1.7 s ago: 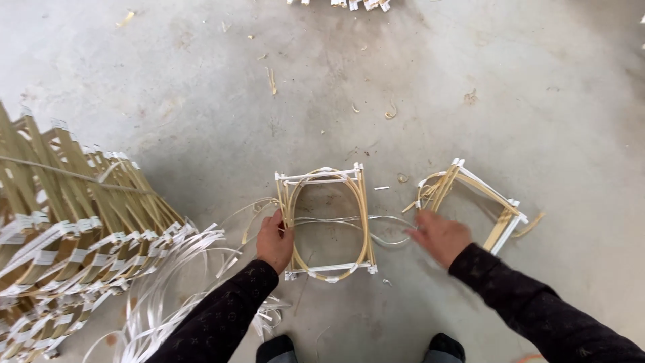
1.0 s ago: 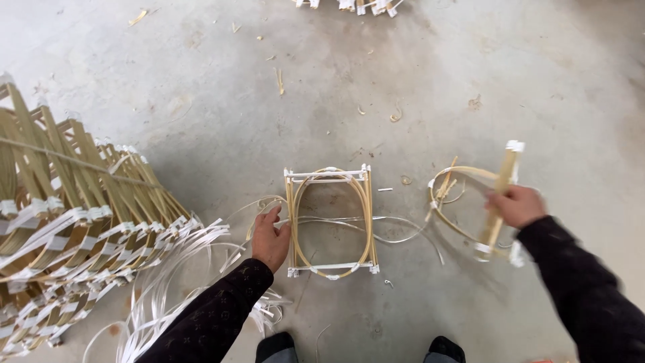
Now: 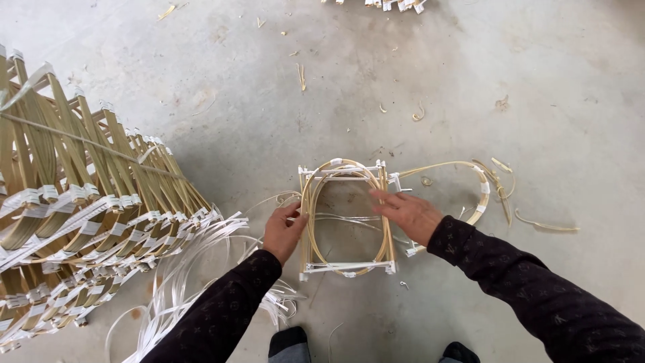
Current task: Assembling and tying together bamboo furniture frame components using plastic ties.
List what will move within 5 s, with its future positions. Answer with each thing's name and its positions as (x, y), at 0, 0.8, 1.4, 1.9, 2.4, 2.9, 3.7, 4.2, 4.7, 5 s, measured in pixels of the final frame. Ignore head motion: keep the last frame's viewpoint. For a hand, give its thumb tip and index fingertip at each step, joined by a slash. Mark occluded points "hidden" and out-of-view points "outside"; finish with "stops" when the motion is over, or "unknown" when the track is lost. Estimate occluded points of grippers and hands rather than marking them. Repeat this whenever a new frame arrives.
U-shaped bamboo frame with white crossbar: (439, 207) (541, 128) (346, 223) (345, 221) (345, 221) (345, 221) hidden hidden hidden hidden
large round bundle of bamboo frames: (388, 5) (388, 5) (388, 5) (388, 5) (388, 5) outside outside outside outside outside
left hand: (304, 214)/(305, 204) (307, 226)/(304, 194) (296, 207)/(301, 200) (272, 162)/(268, 154) (282, 141)/(272, 126) (283, 144)/(272, 128) (356, 108)/(355, 94) (575, 322)/(598, 304) (576, 243)/(596, 216) (548, 214)/(587, 206)
right hand: (398, 216)/(381, 210) (531, 196)/(538, 188) (389, 224)/(391, 203) (418, 127)/(414, 124) outside outside (591, 262)/(610, 258) (606, 242)/(616, 235) (533, 267)/(537, 238) (605, 251)/(634, 229)

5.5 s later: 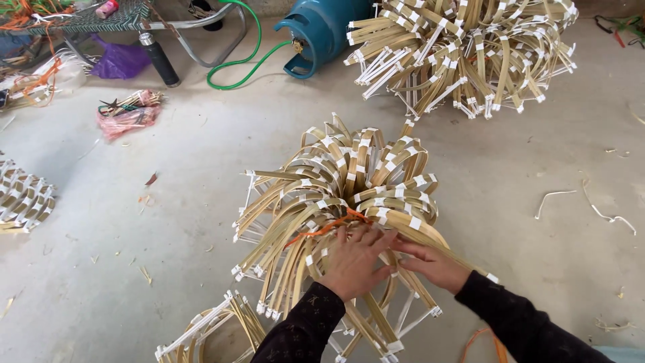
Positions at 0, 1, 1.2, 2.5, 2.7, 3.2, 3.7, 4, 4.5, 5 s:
large round bundle of bamboo frames: (343, 217) (345, 218) (343, 217) (355, 227) (359, 229) (354, 227) (369, 233) (358, 238) (370, 236) (366, 236)
orange plastic tie: (333, 224) (349, 231) (352, 236) (385, 238) (384, 245) (365, 228) (369, 233) (368, 249) (377, 253) (368, 267)
left hand: (393, 272)/(392, 230) (387, 300)/(382, 259) (386, 291)/(380, 263) (369, 235)/(367, 217) (367, 245)/(361, 244) (374, 256)/(373, 263) outside/(422, 342) (437, 352)/(429, 305) (396, 337)/(379, 327) (386, 328)/(373, 324)
right hand: (404, 261)/(391, 243) (369, 228)/(365, 226) (381, 231)/(376, 238) (406, 242)/(393, 242) (407, 238)/(398, 237) (388, 235)/(378, 215) (398, 218)/(396, 213) (395, 256)/(386, 242) (425, 249)/(422, 237) (394, 249)/(398, 261)

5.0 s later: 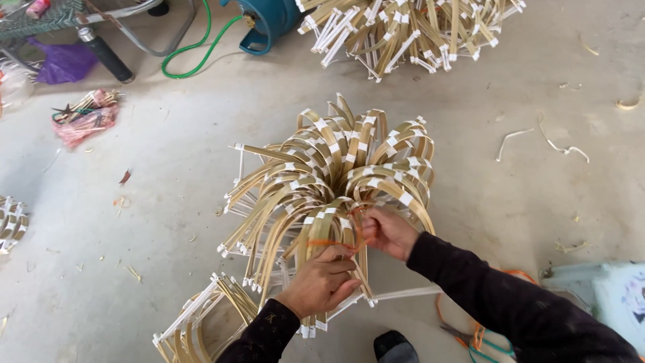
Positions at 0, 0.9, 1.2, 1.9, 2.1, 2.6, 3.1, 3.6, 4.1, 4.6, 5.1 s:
large round bundle of bamboo frames: (333, 202) (335, 204) (337, 204) (340, 205) (338, 208) (333, 199) (343, 203) (340, 208) (337, 198) (335, 183) (354, 204)
orange plastic tie: (345, 232) (355, 218) (353, 255) (386, 265) (393, 236) (386, 221) (393, 229) (385, 233) (424, 185) (424, 185) (424, 205)
left hand: (359, 283)/(348, 282) (357, 286)/(342, 287) (352, 281)/(341, 283) (362, 315)/(347, 303) (357, 306)/(339, 297) (359, 298)/(350, 287) (339, 284)/(354, 257) (379, 304)/(377, 284) (320, 257)/(327, 240) (332, 260)/(346, 237) (331, 270)/(348, 248)
right hand: (368, 211)/(373, 221) (347, 224)/(346, 229) (359, 260)/(360, 265) (403, 273)/(394, 295) (404, 261)/(393, 233) (378, 228)/(377, 212) (407, 209)/(395, 215) (410, 206)/(382, 190) (356, 234)/(345, 198) (347, 207)/(352, 190) (374, 276)/(365, 250)

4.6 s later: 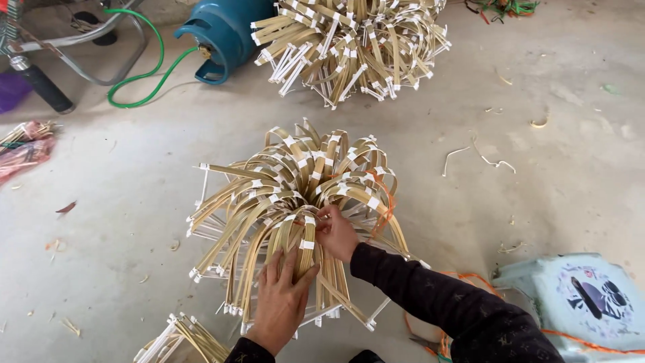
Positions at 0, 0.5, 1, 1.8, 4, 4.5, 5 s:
large round bundle of bamboo frames: (302, 212) (326, 226) (318, 222) (316, 232) (320, 221) stops
orange plastic tie: (383, 202) (386, 227) (384, 216) (385, 266) hidden hidden hidden
left hand: (304, 289)/(317, 265) (304, 300)/(319, 275) (331, 280)/(328, 258) (308, 255)/(308, 254) unknown
right hand: (315, 234)/(319, 217) (347, 301)/(336, 276) (359, 260)/(341, 234) outside/(396, 327) unknown

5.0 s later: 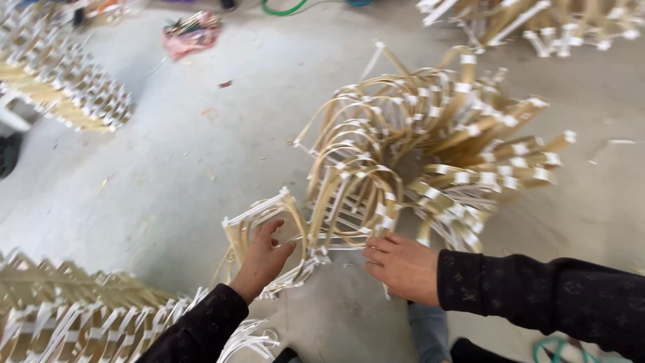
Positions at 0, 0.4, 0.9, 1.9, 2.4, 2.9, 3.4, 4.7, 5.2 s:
large round bundle of bamboo frames: (423, 161) (413, 145) (432, 140) (342, 123) stops
U-shaped bamboo frame with white crossbar: hidden hidden (438, 177) (405, 111) (273, 215) (278, 227) (278, 227) hidden hidden
U-shaped bamboo frame with white crossbar: hidden hidden hidden hidden hidden (381, 193) (412, 128) (281, 233) (281, 232)
left hand: (293, 245)/(282, 222) (255, 239)/(230, 228) (264, 243)/(245, 240) (231, 218)/(248, 219) (241, 235)/(245, 223) (253, 249)/(243, 233) (249, 234)/(239, 221) (249, 235)/(240, 225) (249, 234)/(244, 228)
right hand: (394, 285)/(369, 263) (366, 203)/(341, 195) (457, 151)/(436, 140) (408, 144)/(399, 141) (301, 183)/(284, 181) (349, 193)/(352, 190) (407, 98)/(413, 98) (325, 203)/(329, 195) (341, 165)/(337, 168)

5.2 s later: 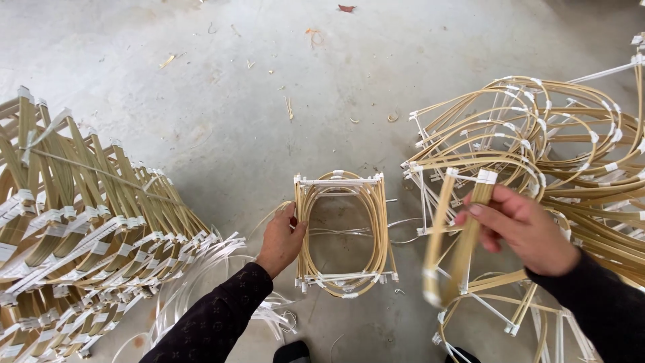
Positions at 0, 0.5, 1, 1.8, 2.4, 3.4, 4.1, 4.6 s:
U-shaped bamboo frame with white crossbar: (459, 234) (340, 224) (343, 225) hidden hidden hidden hidden hidden
U-shaped bamboo frame with white crossbar: hidden (470, 189) (468, 184) (354, 191) (341, 214) (338, 206) (348, 223) (346, 226)
left hand: (305, 223)/(300, 211) (281, 208)/(294, 208) (300, 224)/(293, 200) (275, 205)/(291, 212) (278, 218)/(287, 208) (242, 128)/(257, 108) (279, 198)/(280, 187) (310, 230)/(300, 207)
right hand: (477, 210)/(464, 208) (411, 264)/(390, 259) (469, 155)/(468, 151) (415, 211)/(415, 196) (403, 229)/(394, 218) (411, 215)/(409, 194) (398, 199)/(396, 199) (387, 218)/(394, 215)

